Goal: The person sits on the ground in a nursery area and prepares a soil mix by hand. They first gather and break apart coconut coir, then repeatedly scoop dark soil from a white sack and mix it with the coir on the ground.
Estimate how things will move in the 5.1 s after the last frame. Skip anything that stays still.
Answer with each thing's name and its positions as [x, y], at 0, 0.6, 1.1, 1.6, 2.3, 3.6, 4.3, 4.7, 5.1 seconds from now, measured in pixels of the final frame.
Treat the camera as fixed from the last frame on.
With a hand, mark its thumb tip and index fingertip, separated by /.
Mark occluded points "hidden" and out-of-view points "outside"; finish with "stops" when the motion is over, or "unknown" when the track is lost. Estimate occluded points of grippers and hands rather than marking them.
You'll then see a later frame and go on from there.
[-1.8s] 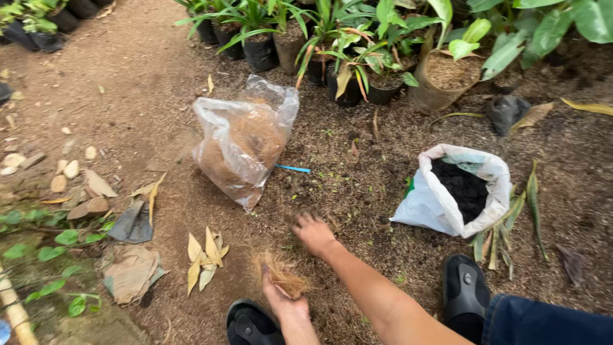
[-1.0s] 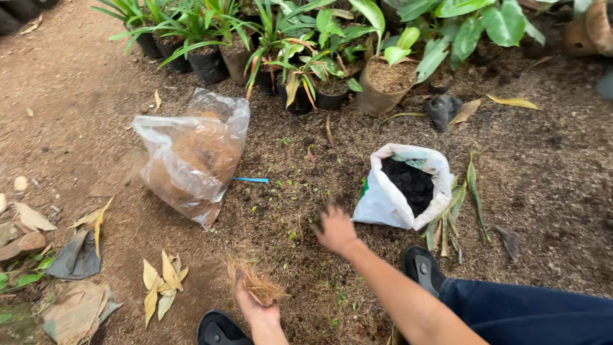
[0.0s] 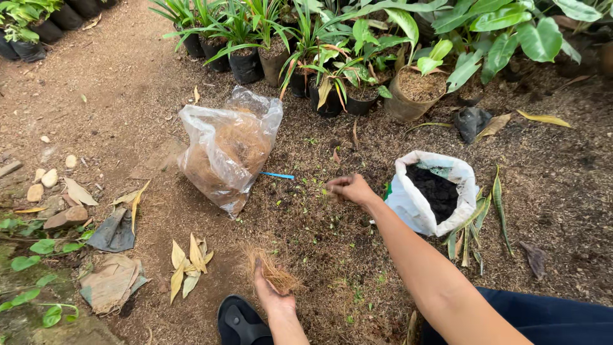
clump of brown coconut coir: [275, 274] [272, 277] [261, 279] [290, 280] [313, 278] [326, 252] [391, 239] [382, 216] [380, 226]
left hand: [258, 260]/[263, 257] [256, 263]/[259, 262] [258, 279]/[247, 277] [289, 275]/[279, 277] [320, 283]/[302, 273] [309, 255]/[305, 242] [334, 249]/[329, 243] [336, 252]/[335, 245] [337, 253]/[334, 247]
right hand: [332, 196]/[329, 194] [297, 225]/[291, 210] [292, 256]/[283, 250] [335, 245]/[329, 242] [383, 262]/[368, 252] [335, 253]/[342, 238] [393, 244]/[401, 232] [389, 219]/[392, 208] [374, 230]/[380, 213]

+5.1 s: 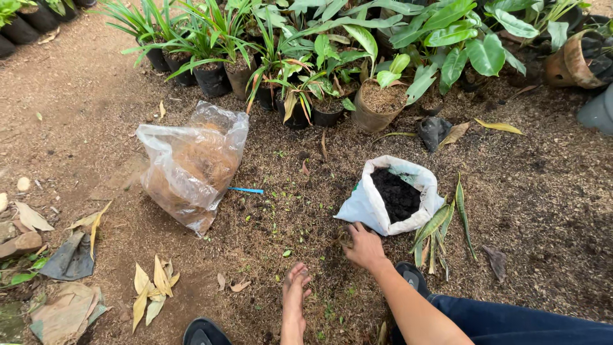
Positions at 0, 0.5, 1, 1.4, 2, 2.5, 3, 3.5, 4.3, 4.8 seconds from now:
clump of brown coconut coir: [348, 240] [355, 245] [314, 260] [287, 278] [324, 255] [324, 256] [330, 242] [329, 246] [318, 238] [304, 240]
left hand: [304, 270]/[302, 263] [304, 272]/[305, 263] [297, 264]/[292, 258] [274, 268]/[281, 264] [262, 264]/[267, 256] [286, 265]/[282, 252] [254, 257]/[254, 252] [279, 268]/[278, 256] [291, 243]/[291, 238] [295, 246]/[289, 233]
right hand: [341, 244]/[347, 226] [353, 226]/[356, 226] [328, 243]/[323, 241] [283, 285]/[282, 256] [324, 251]/[335, 238] [322, 251]/[336, 240] [328, 242]/[332, 234] [313, 246]/[315, 235] [335, 230]/[324, 221] [297, 239]/[306, 231]

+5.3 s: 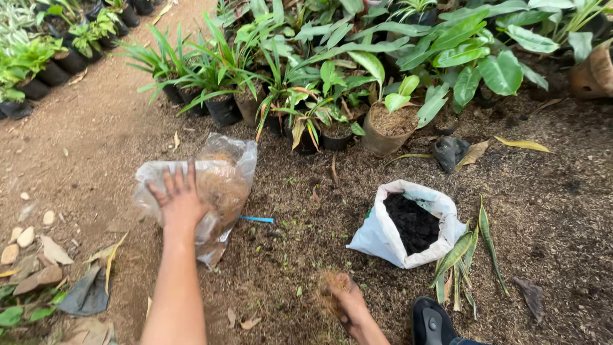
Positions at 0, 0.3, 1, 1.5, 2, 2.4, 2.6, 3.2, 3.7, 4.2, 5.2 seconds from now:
clump of brown coconut coir: [330, 290] [327, 288] [286, 254] [255, 227] [298, 210] hidden hidden hidden hidden hidden hidden
clear plastic bag of coir: [206, 195] [211, 190] [204, 186] [214, 220] [237, 262] [241, 257] [236, 261] [251, 260] [256, 261] [256, 207] [275, 231]
white sack of dark soil: [409, 224] [409, 224] [409, 224] [409, 224] [409, 224] [409, 224] [409, 224] [409, 224] [407, 237] [416, 229] [403, 266]
left hand: [204, 196]/[189, 159] [210, 206]/[206, 205] [222, 205]/[220, 190] [220, 257]/[219, 250] [226, 304]/[216, 305] [226, 301]/[212, 301] [225, 299]/[211, 299] [232, 271]/[224, 269] [274, 259]/[269, 256] [290, 199]/[279, 200] [345, 254]/[352, 250]
right hand: [330, 285]/[333, 277] [324, 286]/[332, 275] [244, 202]/[253, 174] [252, 238]/[256, 225] [298, 214]/[306, 201] [314, 205]/[312, 190] [267, 226]/[268, 217] [257, 282]/[249, 258] [445, 234]/[474, 230] [451, 237]/[465, 235] [489, 276]/[481, 262]

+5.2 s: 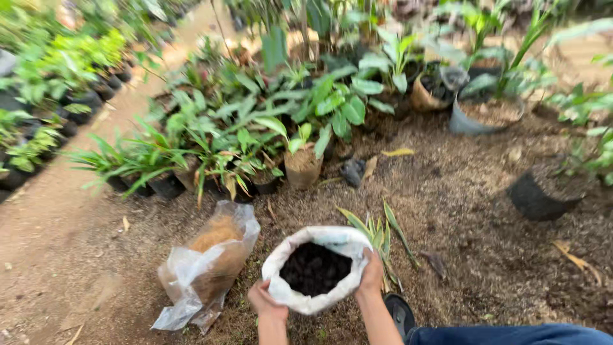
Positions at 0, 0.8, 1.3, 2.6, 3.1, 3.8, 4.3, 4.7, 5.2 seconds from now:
white sack of dark soil: [315, 269] [298, 289] [305, 319] [301, 318] [303, 320] [305, 312] [309, 314] [305, 306] [313, 329]
left hand: [266, 278]/[272, 272] [285, 305]/[283, 304] outside [268, 326]/[262, 331] [252, 340]/[263, 330] [270, 324]/[272, 330] [290, 341]/outside outside/[275, 343] outside
right hand: [366, 250]/[361, 242] [317, 309]/[327, 302] [337, 287]/[335, 287] [325, 327]/[340, 301] [345, 296]/[335, 290] [349, 283]/[343, 282] [333, 322]/[343, 315] [344, 315]/[340, 309] [356, 320]/[362, 310]

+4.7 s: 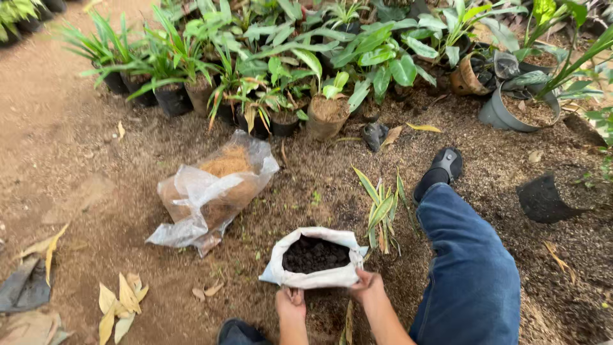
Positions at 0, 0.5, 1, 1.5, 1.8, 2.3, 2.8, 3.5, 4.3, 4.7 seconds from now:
white sack of dark soil: [315, 258] [320, 280] [322, 278] [323, 284] [321, 273] stops
left hand: [284, 286]/[287, 281] [270, 292]/[272, 293] [287, 265]/[281, 258] [283, 256]/[284, 258] [288, 254]/[276, 259] [289, 272]/[285, 270] [262, 273]/[275, 273] [301, 272]/[294, 266] [296, 295]/[285, 263] [294, 298]/[281, 259]
right hand: [358, 273]/[354, 267] [370, 280]/[375, 273] [339, 252]/[335, 241] [345, 236]/[345, 232] [347, 233]/[355, 239] [348, 265]/[354, 249] [368, 252]/[357, 247] [347, 255]/[350, 248] [358, 292]/[343, 244] [361, 298]/[346, 244]

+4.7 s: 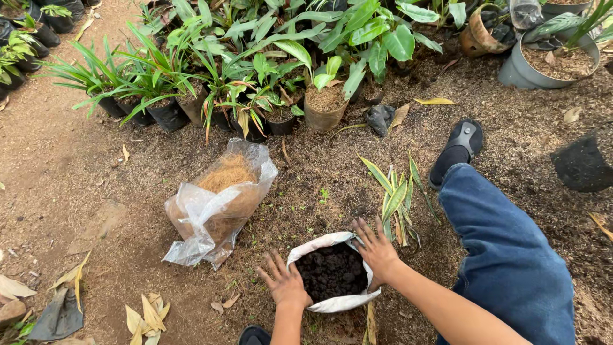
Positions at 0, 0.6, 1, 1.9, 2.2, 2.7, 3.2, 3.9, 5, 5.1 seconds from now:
left hand: [305, 300]/[288, 260] [317, 303]/[293, 249] [322, 292]/[306, 246] [326, 275]/[320, 253] [328, 276]/[326, 257] [326, 270]/[322, 260] [325, 272]/[325, 264] [327, 268]/[324, 262] [326, 275]/[327, 255] [324, 277]/[328, 254]
right hand: [375, 294]/[354, 238] [371, 289]/[345, 237] [352, 258]/[338, 241] [353, 278]/[347, 258] [347, 285]/[330, 252] [349, 265]/[341, 256] [352, 266]/[352, 249] [355, 272]/[349, 258] [346, 271]/[347, 258] [343, 265]/[347, 258]

